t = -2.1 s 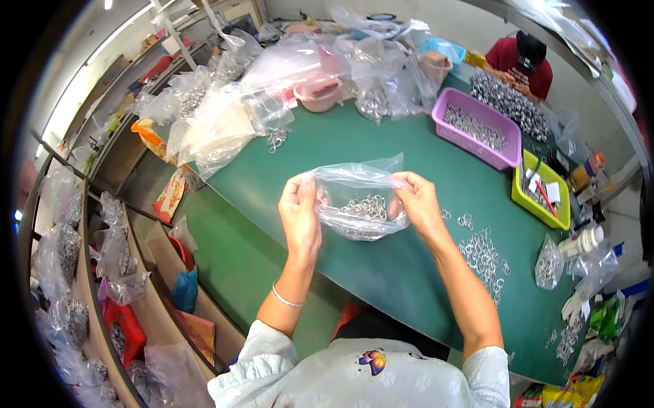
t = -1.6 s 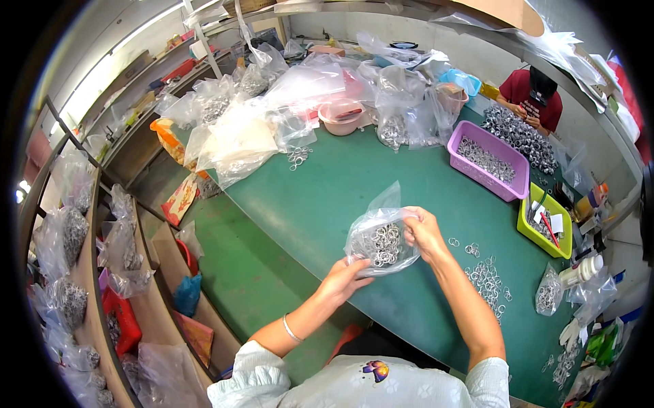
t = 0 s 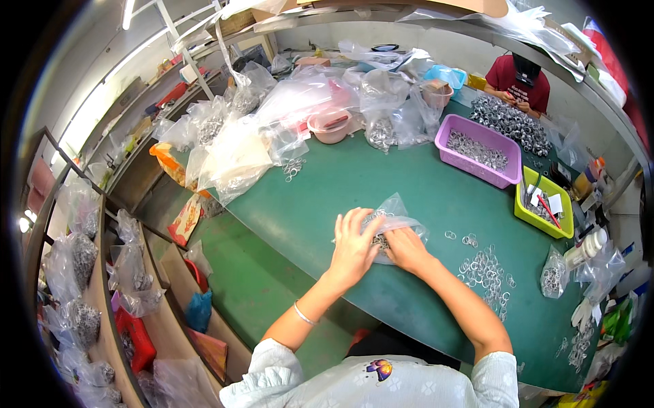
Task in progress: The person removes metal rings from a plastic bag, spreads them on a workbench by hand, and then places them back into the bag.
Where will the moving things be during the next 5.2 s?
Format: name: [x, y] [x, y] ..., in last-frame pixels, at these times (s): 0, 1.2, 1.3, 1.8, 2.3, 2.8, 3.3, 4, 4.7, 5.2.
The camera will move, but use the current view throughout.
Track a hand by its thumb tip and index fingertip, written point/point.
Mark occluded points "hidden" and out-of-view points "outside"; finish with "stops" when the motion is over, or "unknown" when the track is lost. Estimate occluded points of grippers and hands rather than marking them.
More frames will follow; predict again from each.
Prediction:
clear plastic bag of metal rings: [386, 233] [380, 233] [380, 233] [380, 233] [380, 233] [380, 233] [380, 233] [389, 242] [397, 244] [394, 244]
pile of loose metal rings: [486, 275] [480, 280] [480, 278] [472, 284] [482, 289] [488, 277] [480, 273] [474, 262] stops
left hand: [370, 244]/[377, 219] [452, 252]/[451, 230] [454, 248]/[452, 227] [475, 253]/[479, 242] [467, 315]/[471, 277] [459, 276]/[471, 258] [420, 278]/[420, 266] [375, 268]/[363, 244] [394, 255]/[391, 227] [393, 243]/[393, 238]
right hand: [386, 253]/[381, 228] [460, 312]/[497, 287] [458, 309]/[494, 282] [479, 273]/[485, 255] [474, 273]/[474, 256] [489, 284]/[487, 280] [481, 302]/[487, 293] [434, 288]/[437, 282] [464, 260]/[467, 257] [454, 265]/[452, 257]

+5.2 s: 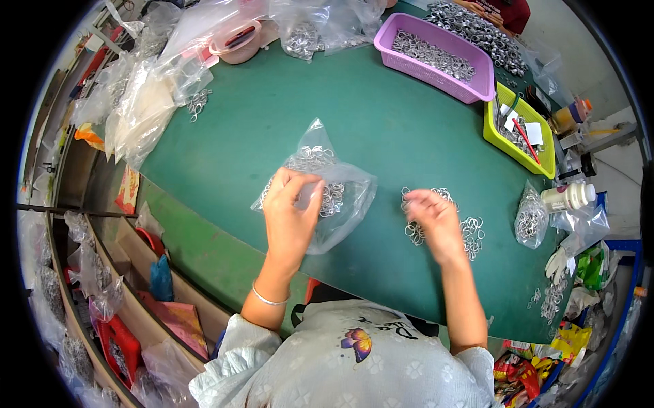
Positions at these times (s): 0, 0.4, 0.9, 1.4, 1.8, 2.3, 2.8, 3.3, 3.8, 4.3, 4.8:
left hand: [320, 183]/[318, 177] [317, 193]/[316, 182] [321, 199]/[319, 185] [322, 201]/[318, 186] [322, 201]/[318, 186] [322, 202]/[320, 186] [322, 202]/[320, 186] [322, 203]/[320, 187] [323, 204]/[320, 188] [398, 255]/[399, 222] [416, 255]/[422, 250]
right hand: [409, 204]/[406, 194] [404, 195]/[405, 189] [423, 195]/[424, 191] [428, 196]/[431, 191] [432, 201]/[430, 193] [437, 206]/[436, 198] [449, 205]/[449, 199] [464, 216]/[462, 210] [437, 206]/[435, 199] [424, 244]/[425, 240] [436, 262]/[437, 248]

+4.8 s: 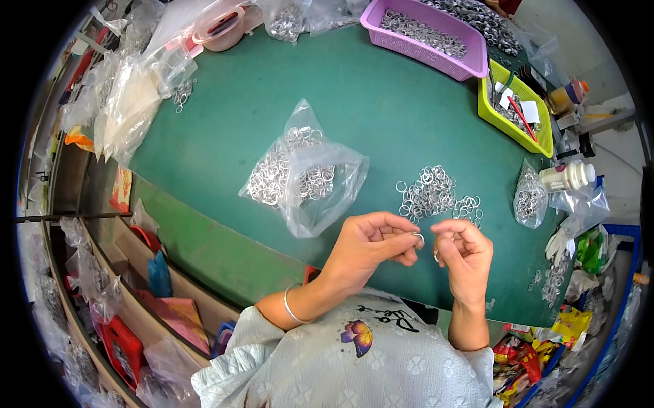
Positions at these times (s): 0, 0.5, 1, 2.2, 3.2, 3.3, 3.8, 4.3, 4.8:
left hand: [409, 236]/[415, 230] [422, 243]/[427, 235] [418, 243]/[426, 226] [311, 220]/[295, 196] [308, 221]/[295, 201] [308, 222]/[295, 200] [308, 221]/[295, 200] [309, 221]/[298, 200] [307, 226]/[299, 206]
right hand: [431, 243]/[432, 228] [439, 245]/[433, 243] [440, 240]/[432, 244] [413, 218]/[407, 206] [439, 208]/[445, 202] [447, 206]/[451, 202] [453, 204]/[450, 200] [352, 219]/[350, 199] [451, 204]/[454, 203]

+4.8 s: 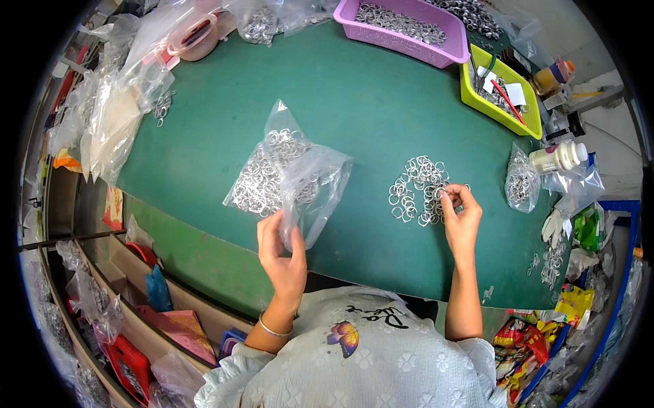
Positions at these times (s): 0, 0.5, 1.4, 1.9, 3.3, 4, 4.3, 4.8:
right hand: [441, 194]/[443, 193] [405, 204]/[398, 198] [400, 205]/[402, 197] [420, 213]/[423, 205] [415, 201]/[416, 194] [418, 215]/[420, 207] [405, 215]/[409, 207] [402, 213]/[407, 208]

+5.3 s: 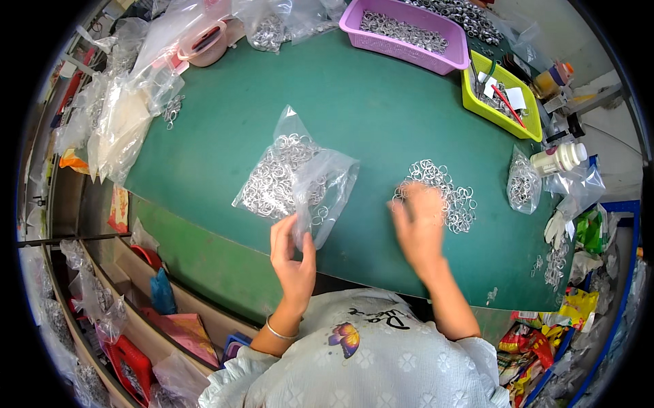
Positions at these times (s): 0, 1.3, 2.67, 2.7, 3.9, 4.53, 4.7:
right hand: [392, 210]/[401, 195] [441, 193]/[445, 192] [350, 211]/[348, 200] [360, 205]/[359, 193] [388, 210]/[381, 190] [436, 186]/[434, 183] [427, 196]/[424, 190]

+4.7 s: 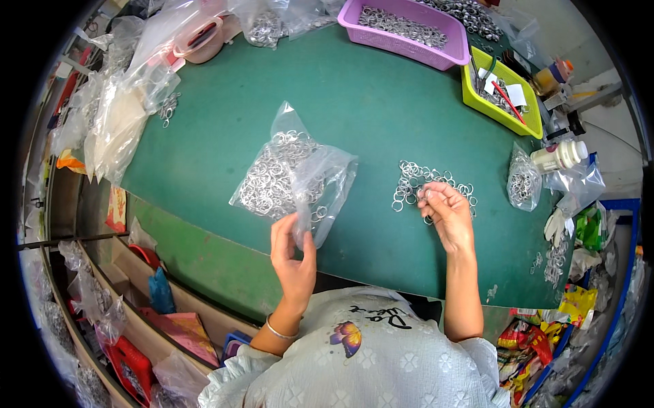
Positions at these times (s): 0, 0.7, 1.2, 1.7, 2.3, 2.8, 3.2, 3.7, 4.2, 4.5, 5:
right hand: [426, 192]/[423, 186] [412, 170]/[416, 163] [436, 189]/[430, 182] [391, 190]/[387, 179] [418, 183]/[416, 178] [358, 206]/[357, 197] [416, 167]/[419, 162] [421, 170]/[426, 164] [404, 168]/[407, 159] [392, 182]/[393, 177] [420, 173]/[423, 162]

